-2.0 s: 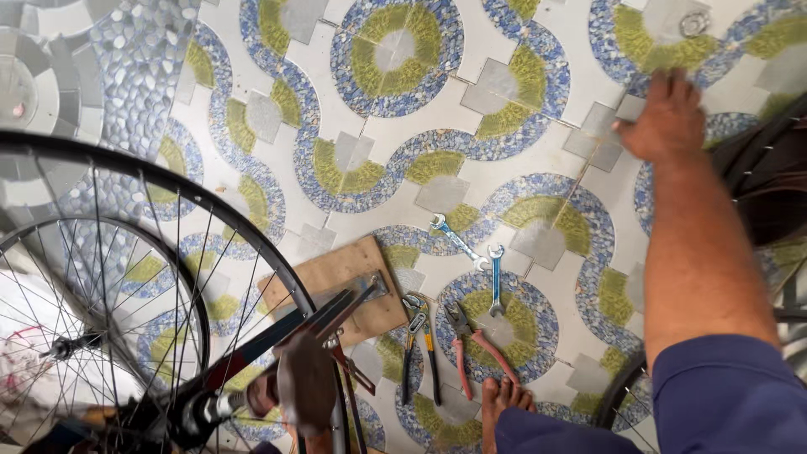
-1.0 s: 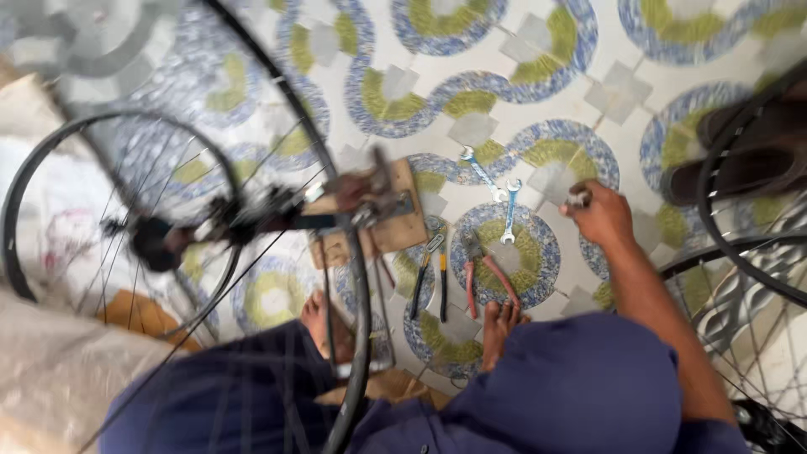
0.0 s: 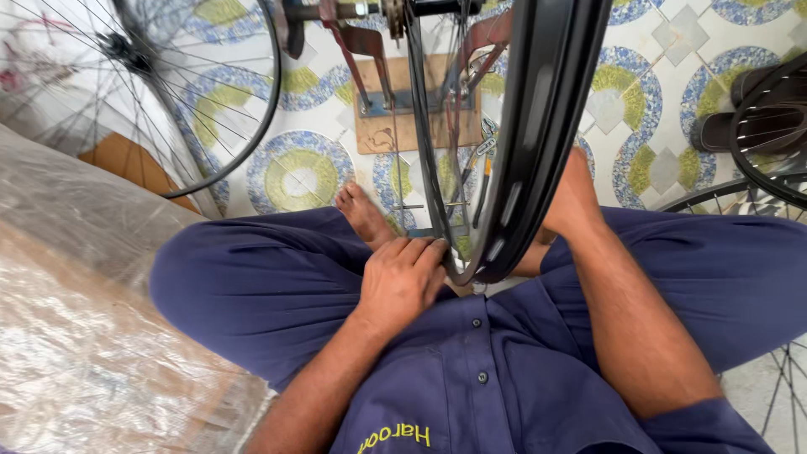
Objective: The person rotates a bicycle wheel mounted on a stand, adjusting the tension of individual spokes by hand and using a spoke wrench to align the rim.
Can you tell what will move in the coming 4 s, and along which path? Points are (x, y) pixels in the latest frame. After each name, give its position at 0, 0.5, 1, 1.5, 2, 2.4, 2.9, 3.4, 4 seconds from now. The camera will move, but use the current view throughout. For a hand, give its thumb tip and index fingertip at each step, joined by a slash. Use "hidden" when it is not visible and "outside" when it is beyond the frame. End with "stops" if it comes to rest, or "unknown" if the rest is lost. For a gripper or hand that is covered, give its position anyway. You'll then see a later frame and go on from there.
black spoked bicycle wheel with sprocket: (498, 101) (559, 104) (536, 103) (523, 73) (550, 107) (562, 89) (592, 78) (595, 69) (588, 49)
round silver spoke wrench: (632, 158) (525, 174) (529, 148) (516, 163) (504, 178) (497, 190) (485, 203) (487, 204) (490, 215)
left hand: (447, 273)/(449, 243) (503, 316)/(479, 276) (463, 270)/(456, 244) (465, 255)/(465, 233) (464, 288)/(457, 258) (451, 226)/(453, 209) (482, 168)/(478, 168) (499, 199)/(480, 192) (501, 207)/(482, 188)
right hand: (522, 172)/(525, 164) (526, 179)/(541, 154) (532, 156)/(545, 138) (542, 163)/(551, 153) (506, 181)/(513, 165) (502, 194)/(500, 176) (496, 207)/(495, 190) (504, 219)/(507, 185) (506, 245)/(517, 213)

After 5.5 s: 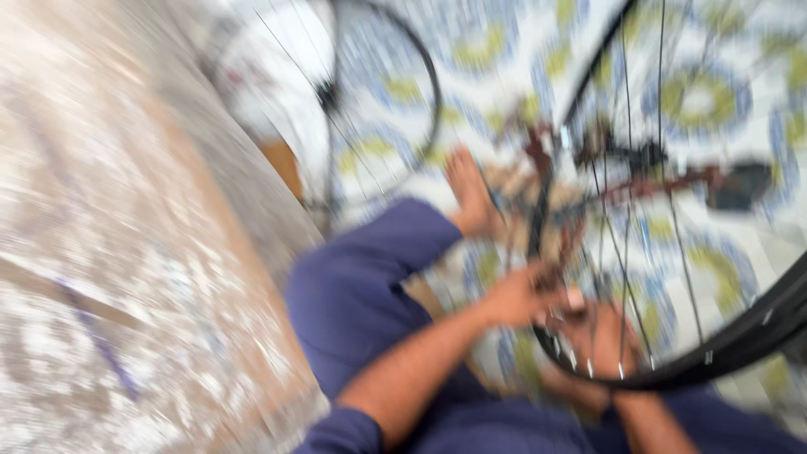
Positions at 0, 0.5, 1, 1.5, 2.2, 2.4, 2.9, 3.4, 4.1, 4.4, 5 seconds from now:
black spoked bicycle wheel with sprocket: (643, 164) (657, 160) (648, 171) (643, 165) (659, 210) (652, 214) (654, 218) (655, 218) (646, 220) (647, 212) (656, 205)
round silver spoke wrench: hidden (561, 339) (544, 326) (538, 313) (548, 307) (549, 309) (549, 312) (555, 307) (555, 322) (558, 328) (563, 340)
left hand: (576, 301)/(561, 283) (595, 300)/(574, 302) (562, 283)/(564, 286) (561, 295)/(558, 286) (564, 316)/(548, 302) (563, 312)/(557, 299) (555, 304)/(545, 283) (563, 285)/(561, 271) (559, 319)/(556, 303) (563, 319)/(547, 293) (568, 349)/(562, 324)
right hand: (555, 316)/(559, 306) (554, 311)/(547, 304) (549, 327)/(540, 314) (539, 316)/(542, 307) (551, 355)/(562, 340) (554, 356)/(563, 342) (555, 313)/(560, 297) (559, 300)/(561, 284) (562, 337)/(561, 315) (546, 359)/(557, 345) (574, 376)/(576, 364)

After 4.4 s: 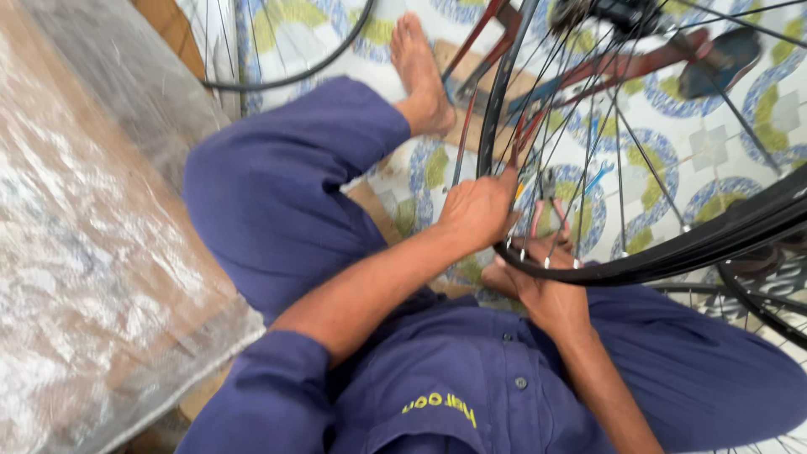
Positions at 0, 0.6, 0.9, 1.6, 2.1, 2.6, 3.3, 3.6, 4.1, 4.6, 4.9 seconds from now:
black spoked bicycle wheel with sprocket: (630, 95) (649, 82) (645, 98) (643, 106) (678, 89) (629, 98) (617, 138) (620, 142) (634, 131) (637, 67) (622, 50)
round silver spoke wrench: (516, 227) (522, 238) (495, 196) (509, 225) (546, 242) (492, 204) (545, 169) (540, 172) (553, 187) hidden hidden
left hand: (520, 218)/(506, 191) (528, 247)/(522, 222) (505, 197)/(500, 175) (525, 239)/(508, 214) (534, 245)/(552, 228) (498, 209)/(500, 185) (474, 260)/(484, 232) (480, 258)/(491, 230) (501, 284)/(516, 254) (498, 300)/(515, 271) (500, 302)/(509, 276)
right hand: (501, 259)/(514, 245) (533, 275)/(536, 263) (531, 271)/(535, 262) (528, 272)/(532, 258) (592, 276)/(601, 262) (494, 209)/(488, 188) (534, 180)/(544, 155) (529, 182)/(540, 158) (559, 161)/(546, 160) (596, 80)/(574, 85) (617, 56)/(576, 65)

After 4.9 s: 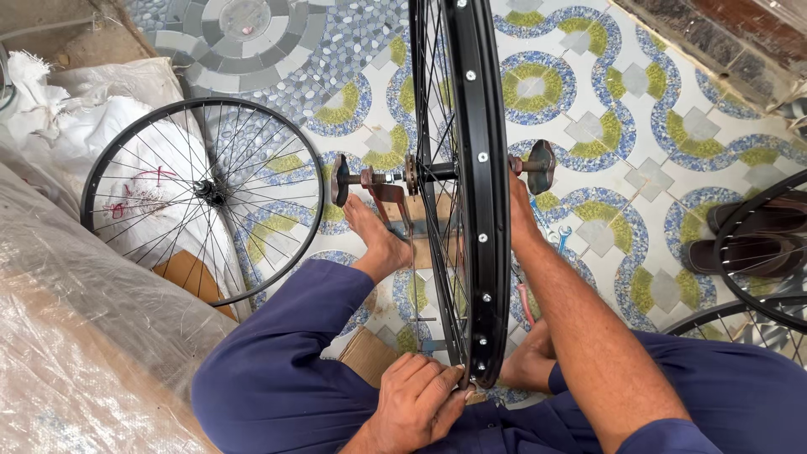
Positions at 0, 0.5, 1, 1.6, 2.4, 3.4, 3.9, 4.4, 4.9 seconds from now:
black spoked bicycle wheel with sprocket: (460, 177) (470, 175) (500, 224) (518, 228) (506, 224) (485, 231) (499, 241) (509, 231) (516, 225)
left hand: (466, 391)/(459, 366) (466, 308)/(454, 260) (487, 400)/(474, 346) (456, 367)/(451, 341) (505, 388)/(486, 303) (452, 340)/(440, 308) (469, 206)/(463, 193) unknown
right hand: (494, 161)/(477, 175) (488, 159)/(476, 166) (496, 154)/(490, 159) (494, 161)/(487, 171) (498, 154)/(493, 158) (496, 156)/(490, 161) (495, 161)/(489, 175) (514, 158)/(506, 164) (499, 159)/(493, 176)

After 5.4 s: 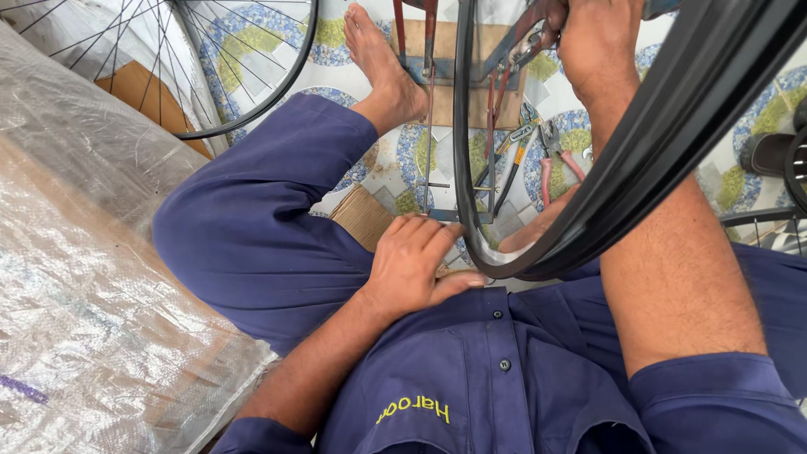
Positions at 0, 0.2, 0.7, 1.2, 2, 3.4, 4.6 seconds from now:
black spoked bicycle wheel with sprocket: (580, 95) (579, 97) (584, 97) outside outside outside outside
left hand: (472, 273)/(455, 230) (468, 260)/(466, 225) (469, 252)/(468, 224) (498, 279)/(492, 236) (449, 193)/(449, 210) (463, 176)/(469, 167) (488, 184)/(489, 179)
right hand: outside/(549, 16) outside/(555, 9) outside/(562, 15) outside outside outside outside

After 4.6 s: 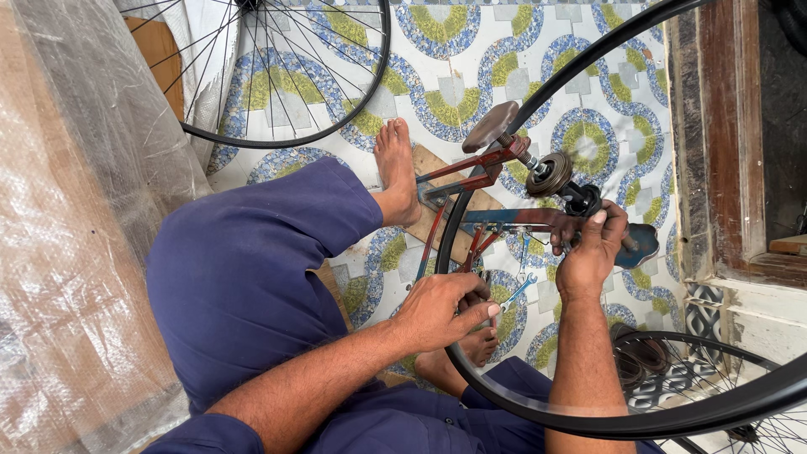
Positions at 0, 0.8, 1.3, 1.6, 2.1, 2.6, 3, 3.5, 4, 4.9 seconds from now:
black spoked bicycle wheel with sprocket: (590, 204) (588, 206) (587, 205) (595, 206) (565, 222) (516, 183) (565, 177) (584, 188) (612, 209) (579, 171)
round silver spoke wrench: hidden hidden hidden hidden hidden (449, 277) hidden hidden hidden (517, 326)
left hand: (493, 311)/(481, 301) (494, 311)/(481, 300) (493, 310)/(482, 301) (494, 309)/(484, 300) (477, 349)/(471, 338) (430, 355)/(421, 343) (468, 355)/(451, 332) (487, 361)/(464, 337) (533, 322)/(506, 302) (485, 324)/(476, 325)
right hand: (602, 212)/(595, 204) (602, 213)/(594, 205) (601, 212)/(594, 204) (600, 212)/(595, 205) (543, 240)/(553, 221) (450, 276)/(449, 275) (426, 272)/(422, 271) (416, 282)/(411, 275) (515, 256)/(513, 251) (590, 210)/(582, 198)

